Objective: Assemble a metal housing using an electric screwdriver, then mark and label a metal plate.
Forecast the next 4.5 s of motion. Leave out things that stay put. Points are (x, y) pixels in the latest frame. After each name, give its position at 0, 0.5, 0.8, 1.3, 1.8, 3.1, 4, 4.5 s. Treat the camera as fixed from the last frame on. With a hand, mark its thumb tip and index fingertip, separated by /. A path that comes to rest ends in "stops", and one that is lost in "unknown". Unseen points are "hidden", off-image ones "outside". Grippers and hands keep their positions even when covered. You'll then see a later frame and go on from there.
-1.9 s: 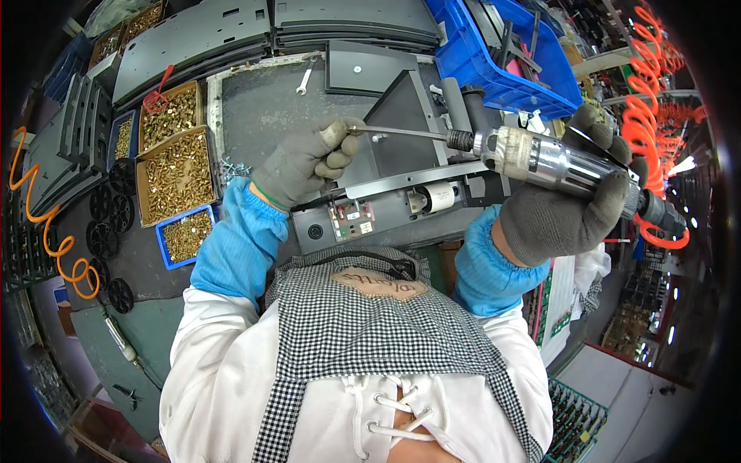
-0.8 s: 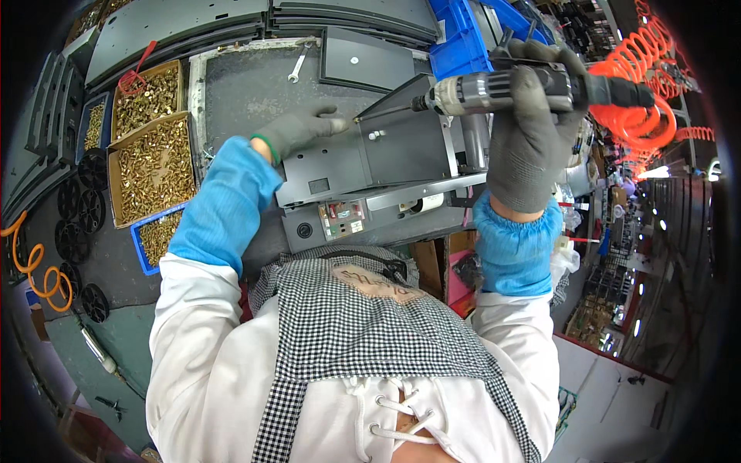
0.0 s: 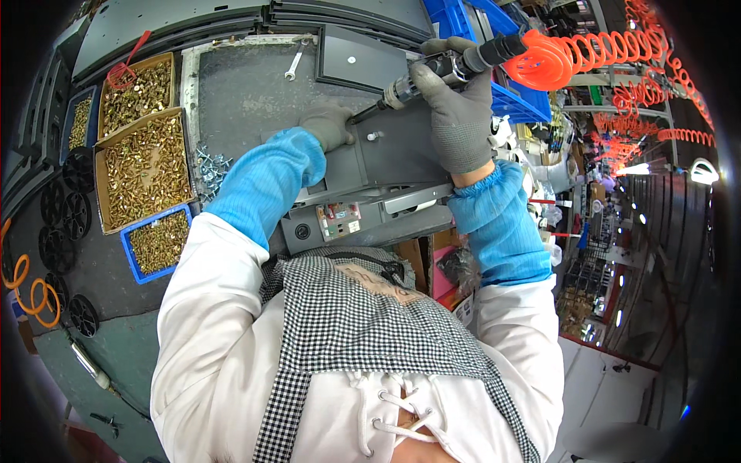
silver pneumatic screwdriver: (440, 72) (432, 68) (423, 66) (430, 60) (423, 64) (525, 116) (519, 133) (509, 114)
left hand: (349, 139)/(351, 118) (346, 136)/(350, 117) (347, 132)/(350, 118) (348, 124)/(351, 118) (347, 128)/(349, 118) (338, 112)/(335, 106) (313, 109)/(335, 123) (328, 115)/(337, 117)
right hand: (415, 71)/(440, 45) (411, 70)/(437, 44) (396, 76)/(424, 45) (407, 63)/(437, 44) (404, 72)/(431, 49) (565, 132)/(579, 95) (562, 140)/(571, 110) (550, 111)/(548, 94)

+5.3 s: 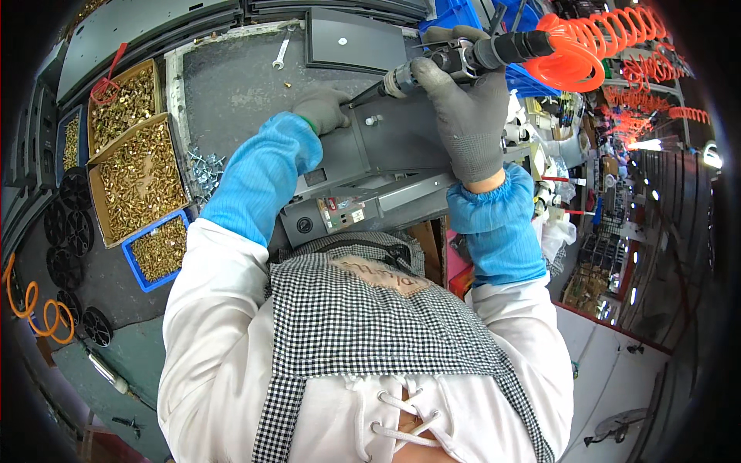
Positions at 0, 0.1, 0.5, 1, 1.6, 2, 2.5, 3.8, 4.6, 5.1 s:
silver pneumatic screwdriver: (446, 63) (443, 60) (437, 62) (423, 53) (473, 81) (493, 87) (496, 82) (431, 73) (433, 54) (429, 55)
left hand: (343, 125)/(349, 104) (342, 122)/(348, 103) (341, 120)/(349, 105) (343, 118)/(347, 104) (328, 94)/(332, 92) (302, 95)/(317, 96) (318, 97)/(329, 90) (350, 120)/(349, 114) stops
right hand: (415, 65)/(448, 34) (416, 62)/(446, 32) (410, 63)/(436, 42) (405, 57)/(432, 33) (483, 71)/(510, 48) (527, 81)/(541, 53) (538, 72)/(540, 58) (396, 90)/(421, 49) (407, 63)/(423, 40) (403, 66)/(426, 50)

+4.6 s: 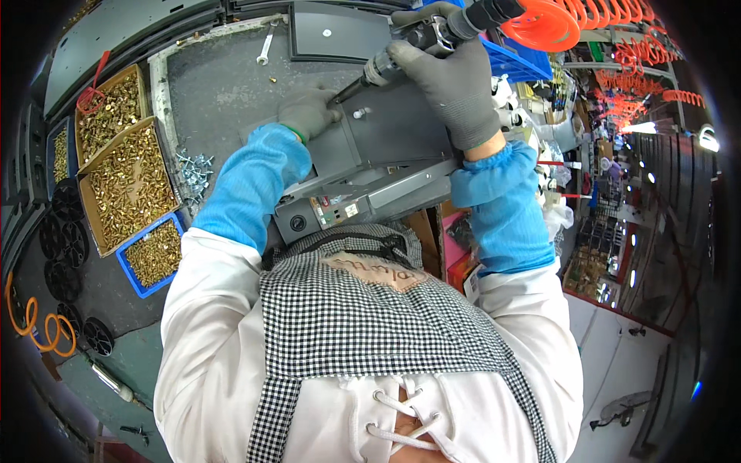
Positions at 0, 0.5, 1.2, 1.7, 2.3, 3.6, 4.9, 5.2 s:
silver pneumatic screwdriver: (419, 41) (416, 42) (415, 47) (408, 37) (418, 27) (566, 264) (450, 262) (412, 245)
left hand: (336, 114)/(335, 100) (339, 111)/(337, 101) (267, 98)/(268, 84) (227, 128)/(231, 111) (217, 166)/(215, 140) (202, 220)/(214, 197) (290, 224)/(250, 183) (294, 220)/(267, 184)
right hand: (393, 51)/(409, 27) (389, 54)/(413, 37) (383, 54)/(400, 45) (379, 54)/(402, 33) (386, 44)/(399, 36) (616, 304)/(638, 260) (432, 263)/(480, 224) (387, 244)/(426, 212)

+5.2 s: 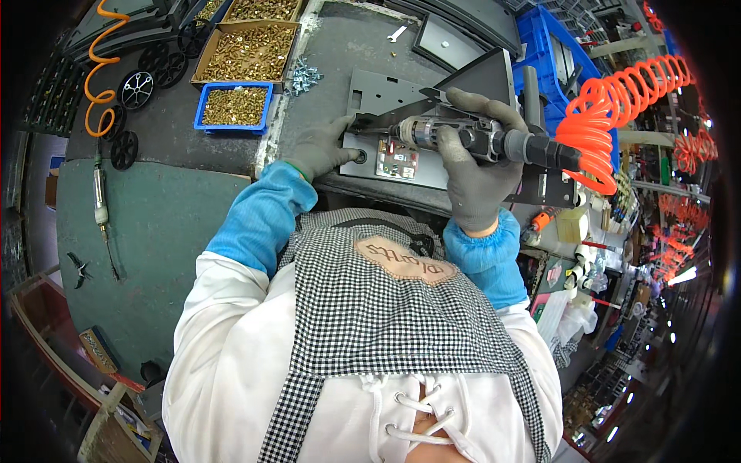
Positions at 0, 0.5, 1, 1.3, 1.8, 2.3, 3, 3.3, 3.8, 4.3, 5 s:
silver pneumatic screwdriver: (463, 137) (456, 137) (421, 91) (419, 93) (418, 73) (418, 77) (486, 113) (517, 167) (565, 221) (586, 237) (582, 209)
gray metal housing: (452, 127) (452, 127) (452, 127) (452, 127) (452, 127) (452, 127) (452, 127) (452, 127) (464, 136) stops
left hand: (357, 156)/(351, 120) (356, 154)/(351, 124) (354, 154)/(350, 125) (357, 156)/(353, 123) (316, 148)/(316, 142) (323, 138)/(331, 142) (331, 136)/(340, 149) (355, 139)/(362, 155) (405, 147)/(410, 163) (456, 171)/(456, 185) (487, 206)/(496, 186)
right hand: (442, 133)/(481, 101) (428, 133)/(461, 100) (395, 97)/(415, 65) (389, 97)/(410, 57) (391, 87)/(415, 47) (391, 84)/(419, 50) (477, 97)/(506, 68) (529, 154)/(560, 135) (581, 219)/(603, 207) (601, 235)/(611, 226) (571, 199)/(591, 192)

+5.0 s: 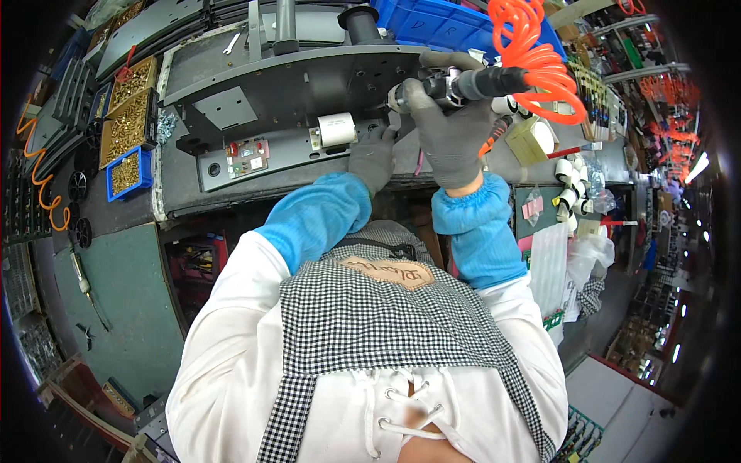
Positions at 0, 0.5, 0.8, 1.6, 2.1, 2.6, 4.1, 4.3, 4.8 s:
silver pneumatic screwdriver: (440, 90) (413, 72) (402, 54) (402, 60) (399, 63) (401, 64) (279, 128) (278, 126) (246, 93)
left hand: (391, 157)/(392, 130) (392, 148)/(394, 128) (391, 152)/(394, 132) (361, 187)/(363, 170) (343, 188)/(344, 174) (270, 70)/(254, 16) (272, 76)/(286, 37) (277, 76)/(291, 39) (273, 82)/(289, 45)
right hand: (412, 87)/(438, 60) (393, 80)/(416, 54) (382, 67)/(412, 38) (394, 58)/(425, 55) (395, 58)/(425, 46) (389, 62)/(422, 51) (301, 127)/(330, 93) (301, 123)/(332, 89) (280, 102)/(298, 62)

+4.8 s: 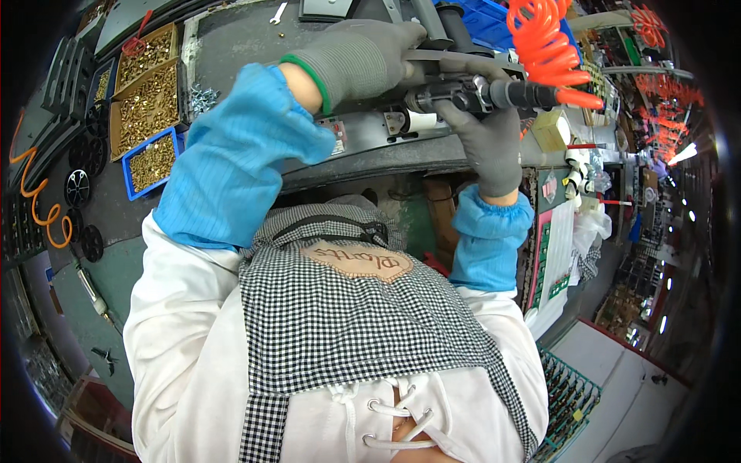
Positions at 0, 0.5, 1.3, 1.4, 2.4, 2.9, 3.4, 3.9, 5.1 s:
silver pneumatic screwdriver: (457, 96) (458, 78) (553, 143) (597, 190) (522, 111) (525, 101) (529, 86) (534, 64) hidden
gray metal housing: (388, 88) (386, 85) (378, 77) (376, 76) (379, 83) (378, 111) (367, 102) (299, 99) (452, 415)
left hand: (402, 71)/(411, 34) (411, 65)/(412, 30) (374, 59)/(396, 12) (368, 59)/(392, 11) (309, 67)/(308, 18) (257, 148)/(245, 136) (268, 156)/(263, 148) (215, 143)/(222, 131) (490, 363)/(489, 362)
right hand: (436, 100)/(457, 66) (431, 79)/(460, 51) (490, 117)/(514, 88) (556, 153)/(580, 124) (504, 112)/(520, 99) (503, 91)/(510, 89) (454, 100)/(439, 63) (446, 108)/(452, 80) (443, 454)/(445, 452)

